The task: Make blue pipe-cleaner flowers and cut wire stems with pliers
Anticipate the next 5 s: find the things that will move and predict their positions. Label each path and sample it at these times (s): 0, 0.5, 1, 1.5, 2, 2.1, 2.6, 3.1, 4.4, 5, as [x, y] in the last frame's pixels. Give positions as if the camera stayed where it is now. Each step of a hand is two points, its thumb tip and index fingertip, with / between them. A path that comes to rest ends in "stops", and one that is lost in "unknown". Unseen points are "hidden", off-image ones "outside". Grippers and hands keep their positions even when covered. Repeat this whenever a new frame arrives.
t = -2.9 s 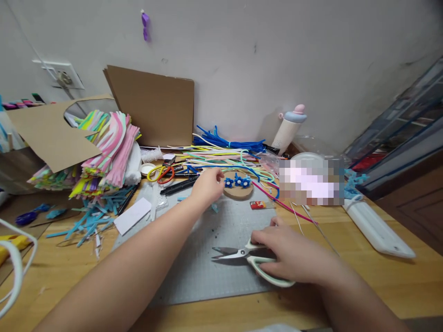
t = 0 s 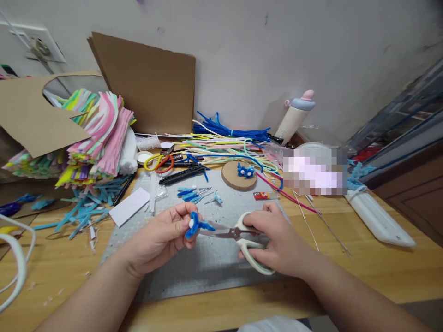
white-handled scissors: [239, 234] [240, 234] [240, 235] [240, 235] [241, 238] [241, 239] [243, 242] [238, 238] [240, 244] [241, 245]
blue pipe-cleaner flower: [194, 225] [192, 224] [190, 222] [191, 222] [190, 223] [189, 223] [189, 225] [190, 221] [194, 238] [195, 240]
left hand: [195, 223]/[197, 214] [193, 221]/[197, 212] [193, 221]/[197, 213] [190, 224]/[196, 216] [190, 223]/[195, 219] [190, 223]/[195, 219] [189, 227]/[195, 222] [190, 220]/[197, 216] [194, 239]/[200, 230] [196, 241]/[201, 233]
right hand: [240, 254]/[247, 237] [240, 252]/[249, 240] [242, 252]/[253, 244] [241, 251]/[251, 241] [243, 255]/[252, 244] [242, 256]/[253, 245] [244, 249]/[262, 252] [239, 249]/[253, 249] [238, 257]/[253, 248] [252, 251]/[255, 251]

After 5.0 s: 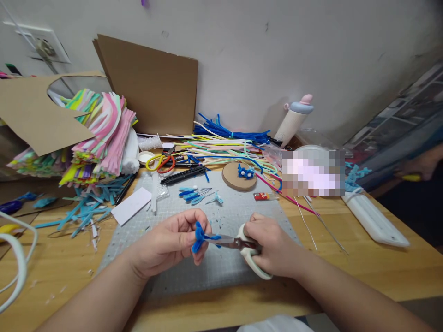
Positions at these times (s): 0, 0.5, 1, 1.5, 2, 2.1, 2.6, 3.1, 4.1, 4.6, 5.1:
white-handled scissors: [242, 243] [241, 243] [242, 233] [242, 224] [243, 220] [243, 220] [243, 225] [243, 229] [241, 233] stops
blue pipe-cleaner flower: [199, 237] [201, 236] [202, 228] [205, 218] [200, 216] [199, 213] [195, 220] [194, 217] [198, 223] stops
left hand: [200, 238]/[204, 231] [201, 237]/[206, 230] [203, 231]/[202, 223] [206, 222]/[195, 218] [203, 220]/[204, 215] [201, 218]/[200, 206] [193, 219]/[197, 212] [196, 210]/[195, 206] [200, 215]/[200, 211] stops
right hand: [252, 249]/[256, 249] [250, 248]/[256, 250] [238, 248]/[251, 236] [236, 234]/[250, 231] [237, 231]/[251, 229] [237, 232]/[251, 229] [241, 238]/[254, 231] [243, 238]/[253, 232] [241, 244]/[252, 237] [240, 244]/[252, 237] [240, 245]/[257, 242]

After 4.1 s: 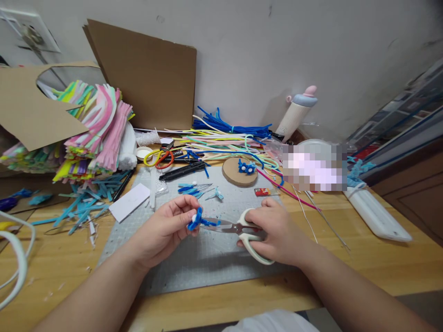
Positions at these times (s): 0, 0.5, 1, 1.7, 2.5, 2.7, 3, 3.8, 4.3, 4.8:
white-handled scissors: [242, 230] [241, 229] [241, 230] [243, 217] [240, 224] [241, 224] [241, 225] [242, 223] [241, 225] [241, 227]
blue pipe-cleaner flower: [197, 219] [197, 220] [195, 218] [193, 210] [197, 212] stops
right hand: [241, 240]/[253, 234] [240, 240]/[253, 233] [241, 242]/[258, 238] [240, 231]/[257, 227] [240, 237]/[249, 229] stops

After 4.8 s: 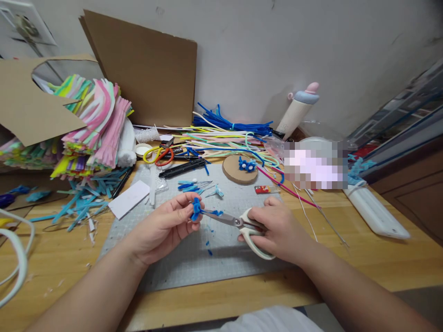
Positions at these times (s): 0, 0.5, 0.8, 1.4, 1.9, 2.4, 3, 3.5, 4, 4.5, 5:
white-handled scissors: [242, 224] [246, 218] [243, 226] [250, 213] [252, 225] [256, 219] [251, 218] stops
blue pipe-cleaner flower: [197, 209] [194, 212] [196, 213] [190, 206] [203, 228] [199, 222] stops
red lighter: [262, 189] [262, 189] [262, 189] [262, 189] [262, 189] [262, 189] [262, 189] [262, 189] [262, 189] [262, 189] [267, 176]
left hand: [197, 208]/[199, 199] [195, 210]/[197, 199] [195, 210]/[200, 198] [191, 205]/[195, 194] [200, 227]/[205, 227] [202, 223]/[203, 212] [188, 198]/[189, 197] [187, 204]/[193, 203] [151, 185]/[150, 170] [175, 192]/[177, 188] [195, 215]/[198, 216]
right hand: [243, 233]/[256, 231] [244, 233]/[257, 226] [241, 243]/[254, 231] [248, 231]/[259, 221] [255, 238]/[264, 229] [267, 231]/[264, 220] [254, 166]/[251, 164] [247, 174]/[247, 177] [249, 198]/[252, 206] [274, 189]/[269, 183] [264, 184]/[261, 183]

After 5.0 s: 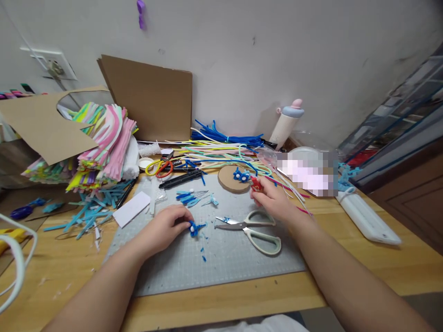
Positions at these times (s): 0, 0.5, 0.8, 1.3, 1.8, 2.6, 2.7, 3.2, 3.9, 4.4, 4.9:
blue pipe-cleaner flower: [195, 228] [209, 218] [212, 213] [206, 211] [204, 212] [206, 215] [206, 215] [206, 216] stops
red lighter: [256, 185] [233, 205] [237, 203] [233, 203] [235, 213] [232, 216] [231, 217] [229, 220] stops
left hand: [191, 222]/[194, 224] [209, 216]/[208, 218] [212, 221]/[212, 221] [206, 217]/[201, 219] [202, 216]/[199, 221] [203, 220]/[203, 222] [204, 220]/[204, 221] [205, 222]/[206, 220] [205, 219]/[201, 221] [197, 223]/[206, 223] [197, 224]/[206, 225]
right hand: [254, 192]/[251, 192] [219, 215]/[219, 215] [219, 210]/[223, 215] [235, 202]/[228, 208] [224, 213]/[231, 221] [222, 218]/[229, 225] [222, 219]/[228, 226] [219, 222]/[226, 229] [221, 221]/[231, 227] [219, 224]/[229, 225] [221, 221]/[229, 224]

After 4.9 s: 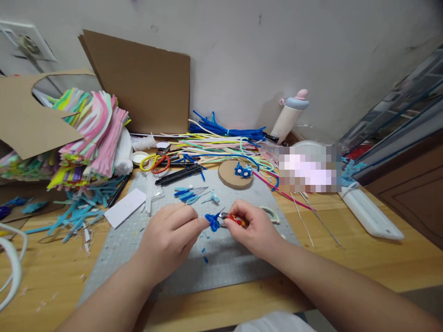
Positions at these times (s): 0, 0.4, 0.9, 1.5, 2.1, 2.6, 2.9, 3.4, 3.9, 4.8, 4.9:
blue pipe-cleaner flower: [213, 221] [213, 221] [213, 221] [210, 217] [212, 229] [211, 229] [211, 229] [209, 227] [210, 219] [212, 222] [207, 215]
left hand: [198, 225]/[209, 226] [198, 225]/[208, 226] [204, 231]/[209, 230] [204, 215]/[201, 216] [209, 228]/[215, 230] [209, 228]/[212, 229] [209, 228]/[212, 229] [205, 227]/[210, 227] [200, 217]/[201, 219] [198, 223]/[207, 226] [192, 217]/[199, 218]
right hand: [224, 221]/[232, 224] [222, 222]/[231, 225] [223, 221]/[232, 226] [226, 222]/[233, 218] [227, 233]/[230, 226] [227, 234]/[230, 227] [226, 234]/[230, 227] [225, 235]/[231, 222] [224, 226]/[233, 225] [228, 221]/[235, 223] [243, 211]/[239, 217]

